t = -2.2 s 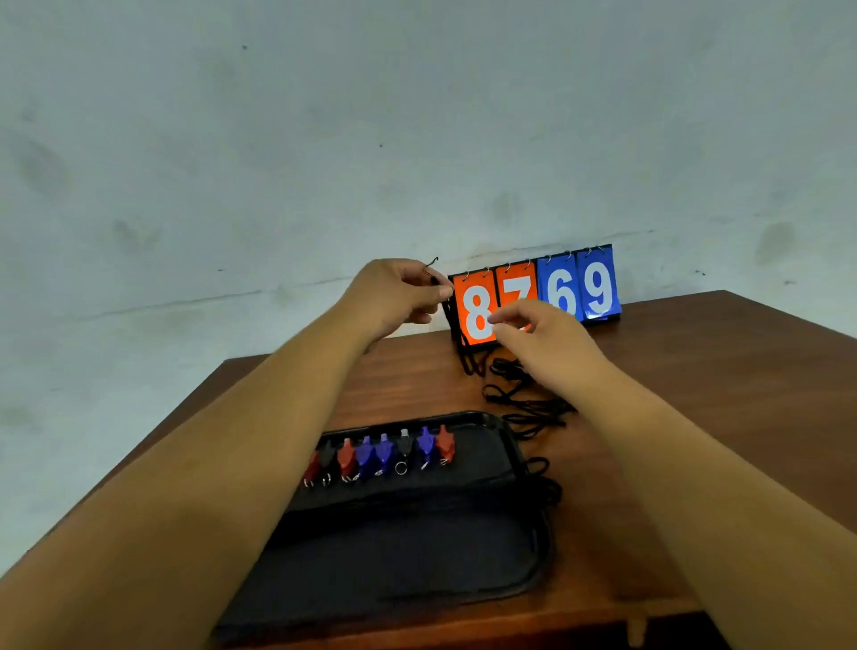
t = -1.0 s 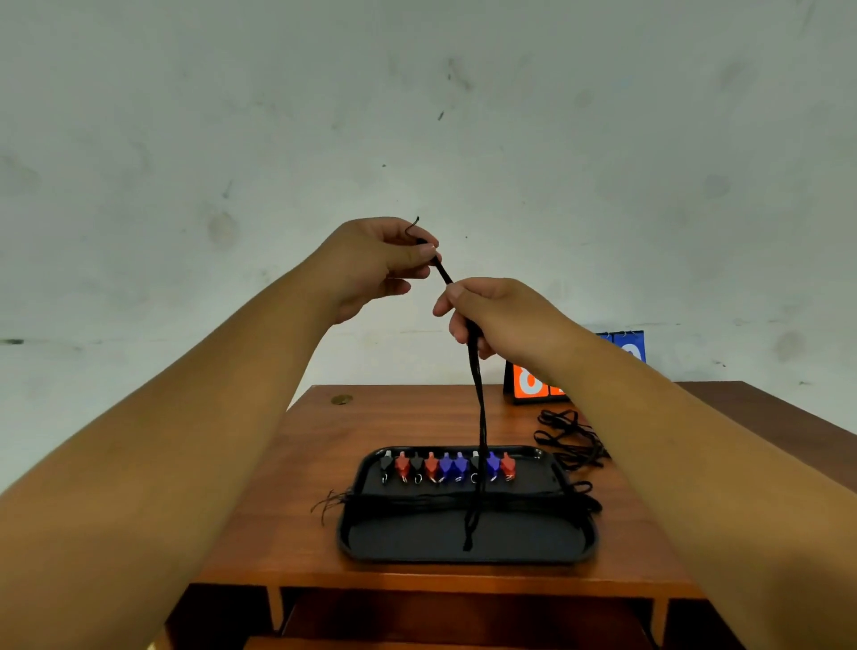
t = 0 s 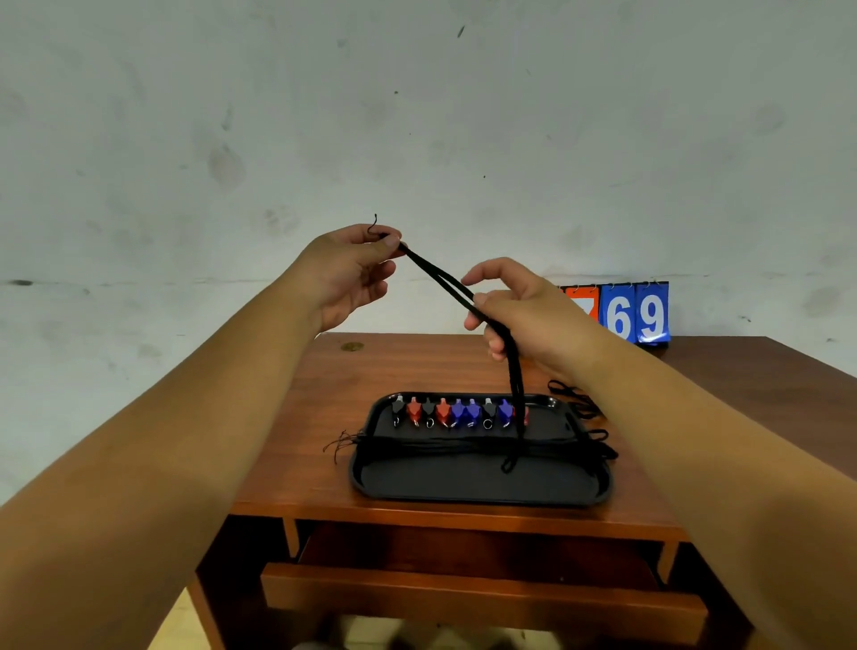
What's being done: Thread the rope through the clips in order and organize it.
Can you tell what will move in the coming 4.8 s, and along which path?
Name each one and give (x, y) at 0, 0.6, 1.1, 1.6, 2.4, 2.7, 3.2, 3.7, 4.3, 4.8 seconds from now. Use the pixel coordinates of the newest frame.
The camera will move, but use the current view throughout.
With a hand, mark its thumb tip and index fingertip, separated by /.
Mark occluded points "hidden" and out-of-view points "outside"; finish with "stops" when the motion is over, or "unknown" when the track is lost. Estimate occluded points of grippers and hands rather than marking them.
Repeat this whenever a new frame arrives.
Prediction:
black lanyard cord: (502, 332) (479, 330) (463, 352) (460, 389) (475, 427) (475, 438) (474, 441) (477, 442) hidden hidden
left hand: (397, 245)/(396, 241) (381, 267)/(382, 264) (353, 311)/(354, 308) (343, 372)/(339, 365) (355, 419)/(353, 416) (357, 427)/(357, 427) (347, 416)/(356, 419) (347, 407)/(352, 410) (505, 367)/(516, 371) (615, 415)/(610, 393)
right hand: (482, 300)/(462, 285) (475, 308)/(469, 331) (510, 356)/(509, 383) (552, 393)/(565, 419) (596, 414)/(594, 422) (592, 421)/(591, 429) (596, 419)/(592, 426) (613, 408)/(601, 414) (638, 397)/(627, 394) (634, 406)/(629, 401)

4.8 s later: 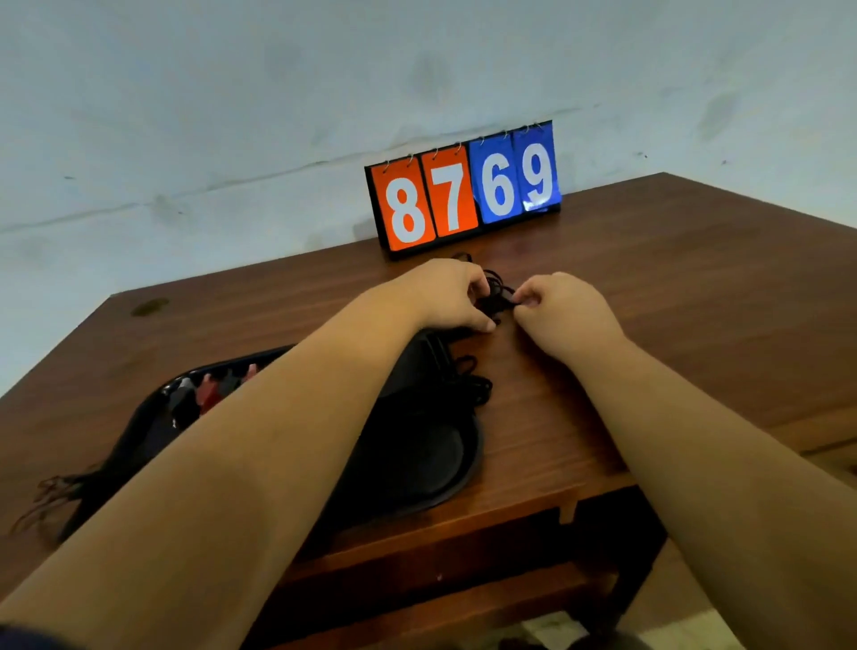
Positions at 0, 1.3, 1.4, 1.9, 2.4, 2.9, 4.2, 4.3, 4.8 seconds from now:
black lanyard cord: (487, 298) (452, 205) (459, 189) (417, 142) (367, 130) (403, 134) (627, 234) (629, 227) (677, 232)
black lanyard cord: hidden hidden hidden (499, 304) (521, 327) (528, 328) stops
left hand: (494, 325)/(487, 293) (422, 177)/(432, 180) (429, 155)/(440, 161) (361, 89)/(375, 102) (294, 54)/(316, 66) (345, 57)/(366, 71) (585, 224)/(580, 199) (589, 213)/(594, 200) (474, 110)/(485, 104)
right hand: (517, 305)/(512, 298) (542, 273)/(562, 254) (518, 265)/(537, 233) (492, 251)/(494, 268) (562, 286)/(574, 293) (391, 166)/(387, 114) (614, 126)/(584, 140) (614, 119)/(583, 131) (565, 116)/(553, 130)

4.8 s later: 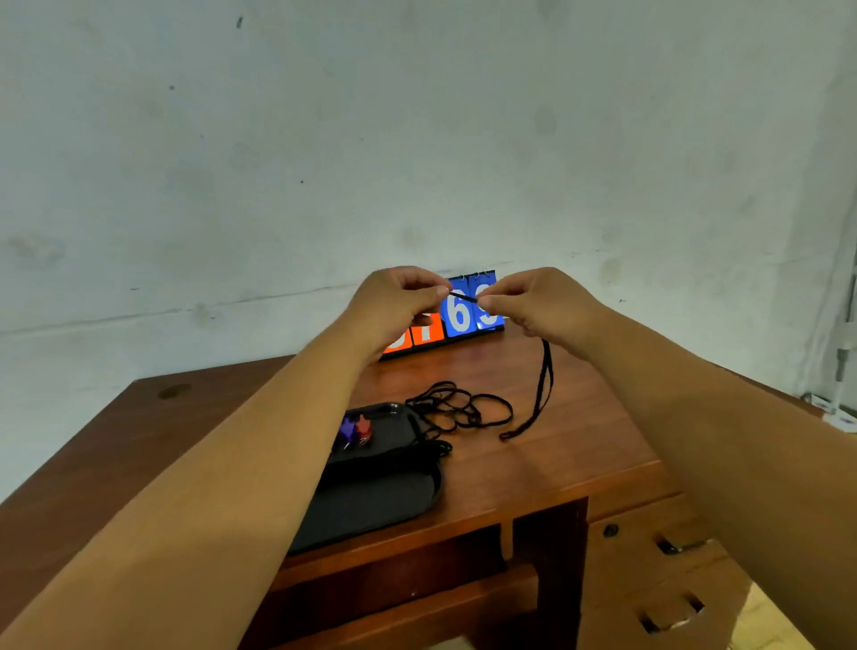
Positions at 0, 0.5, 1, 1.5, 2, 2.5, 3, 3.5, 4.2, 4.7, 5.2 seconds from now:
black lanyard cord: (546, 351) (493, 362) (338, 365) (306, 436) (307, 453) (307, 469) (308, 474) (310, 475) hidden hidden hidden
black lanyard cord: (479, 411) (479, 411) (479, 411) (479, 411) (479, 411) (479, 411) (479, 411) (479, 411) (479, 411) (476, 409) (468, 398)
black lanyard cord: hidden hidden hidden hidden hidden hidden hidden hidden hidden (442, 399) (424, 380)
left hand: (443, 289)/(448, 286) (335, 298)/(341, 290) (196, 372)/(202, 364) (148, 466)/(156, 459) (146, 490)/(159, 480) (140, 494)/(155, 489) (127, 489)/(146, 488) (120, 483)/(129, 479) (293, 402)/(304, 402) (440, 407)/(441, 382) (417, 371)/(416, 373)
right hand: (486, 295)/(481, 299) (423, 305)/(415, 320) (390, 359)/(383, 372) (412, 413)/(407, 419) (421, 425)/(419, 426) (420, 433)/(419, 435) (423, 433)/(423, 438) (432, 421)/(421, 429) (485, 379)/(477, 382) (494, 403)/(485, 399) (505, 395)/(496, 397)

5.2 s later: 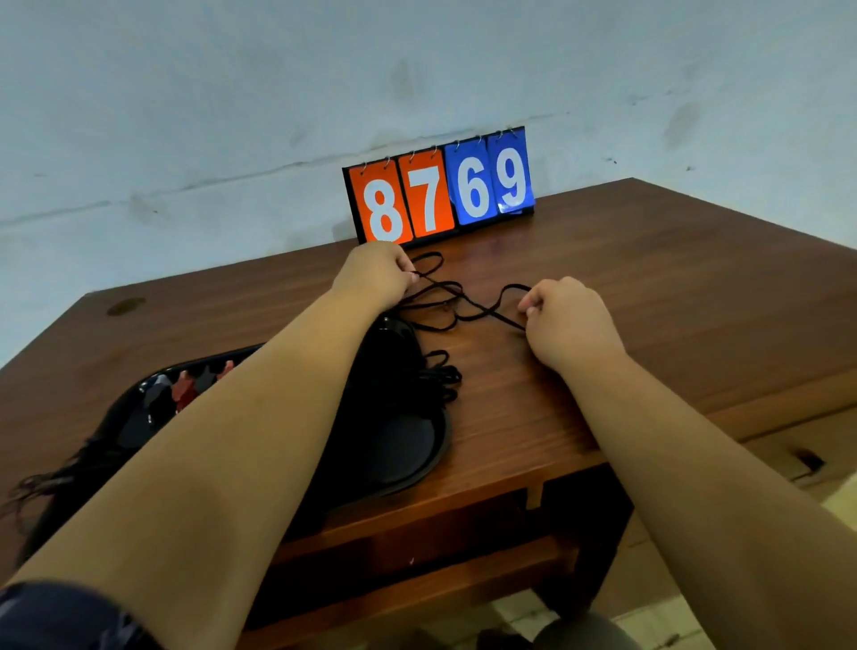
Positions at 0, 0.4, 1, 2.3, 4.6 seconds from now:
black lanyard cord: (485, 308) (474, 308) (454, 296) (504, 275) (544, 361)
black lanyard cord: (426, 284) (403, 284) (440, 227) (355, 200) (436, 293)
left hand: (415, 273)/(414, 275) (376, 255)/(371, 259) (428, 156)/(440, 171) (230, 90)/(293, 155) (349, 221)/(350, 221)
right hand: (537, 302)/(524, 305) (543, 310)/(536, 297) (489, 279)/(506, 241) (552, 224)/(533, 227) (655, 290)/(615, 294)

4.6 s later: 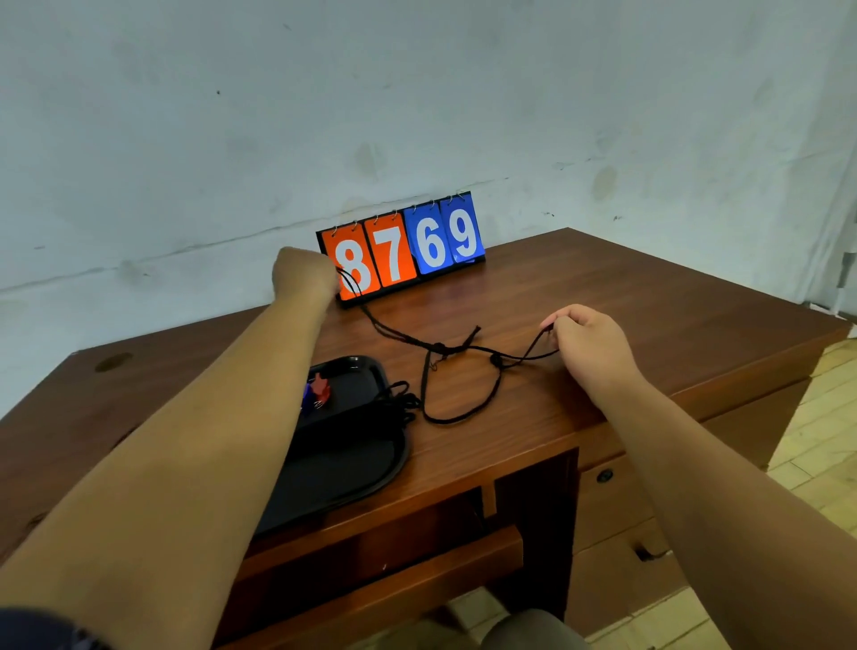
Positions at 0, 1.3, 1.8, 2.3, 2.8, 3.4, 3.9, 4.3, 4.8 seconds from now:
black lanyard cord: (489, 385) (489, 361) (505, 361) (495, 341) (434, 345) (200, 379) (140, 413) (148, 386) (169, 390)
black lanyard cord: (399, 334) (397, 337) (380, 339) stops
left hand: (322, 278)/(323, 277) (386, 321)/(373, 309) (494, 341)/(487, 336) (455, 277)/(473, 276) (358, 182)/(368, 185) (71, 139)/(93, 132) outside outside outside
right hand: (569, 322)/(539, 327) (539, 327)/(543, 326) (528, 327)/(525, 325) (551, 346)/(531, 330) (385, 207)/(392, 214) (129, 181)/(127, 194) (36, 260)/(5, 289) (90, 343)/(47, 379) (218, 393)/(209, 422)

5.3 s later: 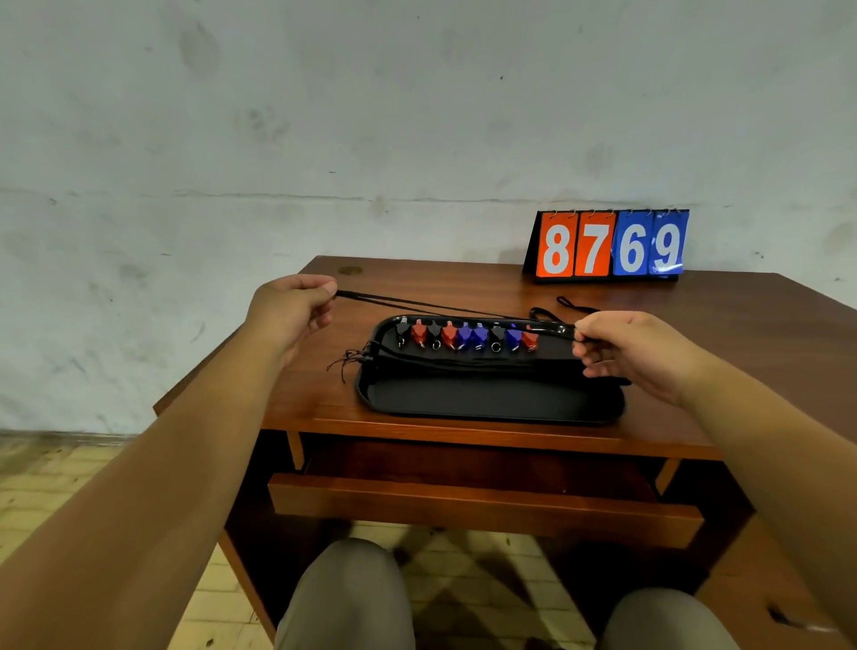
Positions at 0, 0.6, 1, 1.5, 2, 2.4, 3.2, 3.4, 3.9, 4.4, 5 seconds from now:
black lanyard cord: (466, 312) (468, 312) (480, 320) (489, 352) (490, 358) (493, 359) hidden hidden hidden hidden hidden
black lanyard cord: (562, 314) (562, 314) (562, 314) (562, 314) (562, 314) (562, 314) (562, 314) (562, 314) (595, 319) (626, 315) (618, 295)
left hand: (333, 290)/(334, 284) (335, 298)/(337, 291) (349, 305)/(353, 300) (369, 334)/(376, 334) (365, 329)/(379, 329) (367, 319)/(385, 334) (490, 283)/(494, 298) (548, 290)/(551, 301) (607, 329)/(598, 323) (633, 302)/(632, 304) (568, 265)/(565, 275)
right hand: (578, 325)/(569, 345) (594, 313)/(587, 319) (611, 320)/(606, 324) (619, 346)/(617, 357) (619, 349)/(617, 360) (625, 346)/(621, 360) (639, 323)/(631, 330) (653, 317)/(646, 325) (663, 322)/(644, 311) (640, 316)/(639, 320) (666, 306)/(658, 312)

